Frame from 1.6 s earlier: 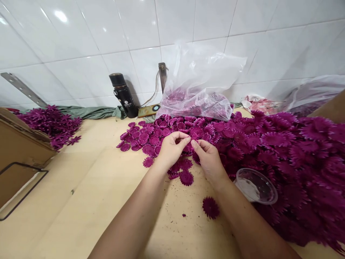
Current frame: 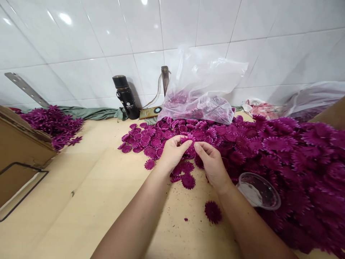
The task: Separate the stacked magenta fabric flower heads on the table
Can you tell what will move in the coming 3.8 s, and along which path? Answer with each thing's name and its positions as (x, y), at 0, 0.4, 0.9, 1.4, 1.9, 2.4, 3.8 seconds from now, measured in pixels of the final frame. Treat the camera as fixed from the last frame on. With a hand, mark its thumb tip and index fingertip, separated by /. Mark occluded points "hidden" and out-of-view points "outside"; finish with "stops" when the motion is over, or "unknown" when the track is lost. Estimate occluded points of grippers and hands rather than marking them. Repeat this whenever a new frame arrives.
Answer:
stack of magenta fabric flower heads: (190, 141) (198, 141) (201, 141) (202, 143) (198, 144) (202, 147) (199, 142)
left hand: (194, 141)/(191, 141) (197, 138)/(191, 146) (200, 147)/(198, 145) (194, 147)/(195, 148) (194, 150)/(196, 150) (200, 151)/(198, 152) (203, 145)/(194, 150)
right hand: (193, 145)/(192, 147) (202, 140)/(199, 149) (198, 144)/(199, 143) (209, 139)/(200, 150) (199, 142)/(196, 147) (206, 140)/(204, 149) (199, 143)/(199, 146)

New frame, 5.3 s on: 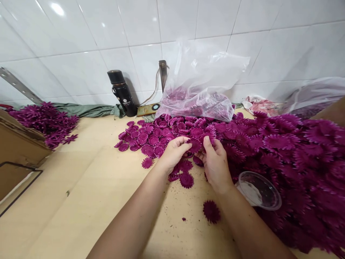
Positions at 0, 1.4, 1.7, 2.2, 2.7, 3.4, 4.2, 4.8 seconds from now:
stack of magenta fabric flower heads: (197, 142) (197, 140) (196, 139) (191, 142) (190, 141) (189, 142) (185, 149) (192, 147)
left hand: (195, 145)/(193, 145) (198, 142)/(190, 146) (195, 136)/(186, 148) (194, 141)/(190, 143) (197, 143)/(195, 143) (191, 135)/(189, 150) (194, 153)/(188, 157) (202, 145)/(193, 154)
right hand: (204, 136)/(202, 139) (205, 135)/(205, 137) (190, 144)/(194, 138) (203, 140)/(209, 133) (194, 143)/(195, 136) (188, 144)/(190, 142) (219, 132)/(223, 138) unknown

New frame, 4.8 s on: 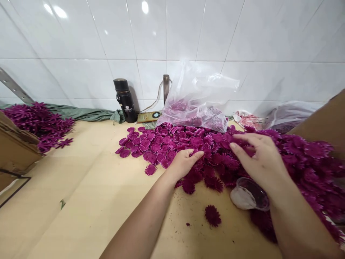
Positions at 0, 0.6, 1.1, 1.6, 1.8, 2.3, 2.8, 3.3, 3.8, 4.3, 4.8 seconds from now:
stack of magenta fabric flower heads: (196, 155) (194, 171) (180, 178) (190, 175) (188, 174) (179, 168) (188, 169) (178, 171) (181, 170) (179, 171) (183, 171)
left hand: (206, 153)/(197, 161) (200, 169)/(194, 180) (189, 177)/(185, 181) (201, 176)/(194, 179) (198, 173)/(191, 177) (187, 166)/(181, 167) (193, 172)/(192, 169) (190, 166)/(183, 176) (184, 166)/(180, 177) (190, 168)/(186, 171) (184, 167)/(182, 178)

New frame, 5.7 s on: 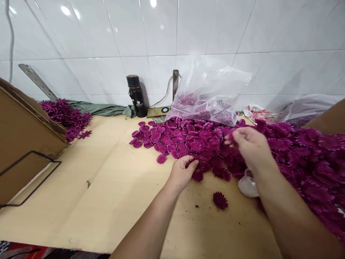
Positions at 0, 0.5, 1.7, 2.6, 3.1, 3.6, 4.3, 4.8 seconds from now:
stack of magenta fabric flower heads: (192, 162) (194, 159) (193, 160) (195, 158) (192, 157) (173, 156) (193, 158) (192, 159)
left hand: (202, 161)/(197, 167) (200, 157)/(190, 167) (202, 157)/(194, 167) (201, 157)/(189, 168) (199, 157)/(187, 168) (175, 142)/(176, 159) (190, 157)/(189, 156) (191, 154)/(189, 157)
right hand: (229, 134)/(229, 136) (195, 166)/(194, 167) unknown

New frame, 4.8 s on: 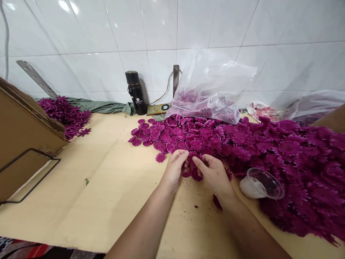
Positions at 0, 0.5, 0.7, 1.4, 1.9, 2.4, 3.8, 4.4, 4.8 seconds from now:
stack of magenta fabric flower heads: (191, 158) (194, 157) (168, 153) (190, 156) (176, 158) (196, 157) (197, 157) (174, 154) (198, 159)
left hand: (191, 153)/(189, 156) (195, 153)/(189, 157) (175, 143)/(169, 149) (195, 152)/(185, 162) (181, 143)/(179, 157) (201, 156)/(193, 161) (199, 150)/(189, 163) (181, 144)/(175, 157) (202, 166)/(202, 160)
right hand: (192, 156)/(197, 166) (196, 155)/(199, 167) (197, 156)/(200, 168) (190, 159)/(192, 160) (205, 154)/(207, 156) (198, 157)/(201, 156) (198, 153)/(200, 157) (210, 148)/(214, 152) (197, 153)/(188, 163)

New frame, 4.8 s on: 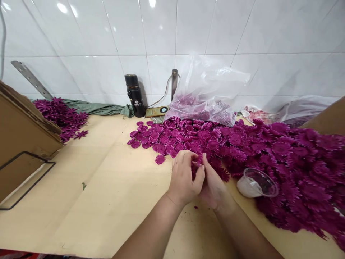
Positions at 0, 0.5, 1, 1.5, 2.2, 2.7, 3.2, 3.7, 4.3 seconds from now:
left hand: (201, 167)/(201, 161) (197, 161)/(198, 154) (186, 160)/(192, 160) (186, 162)/(191, 160) (185, 163)/(183, 153) (184, 162)/(185, 159) (176, 155)/(181, 150) (182, 156)/(185, 151) (179, 150)/(178, 150)
right hand: (196, 154)/(188, 164) (232, 129)/(232, 130) (205, 164)/(200, 163) (203, 159)/(199, 159) (212, 145)/(207, 145) (243, 128)/(244, 127) (185, 158)/(183, 150) (188, 152)/(187, 153) (184, 153)/(186, 159)

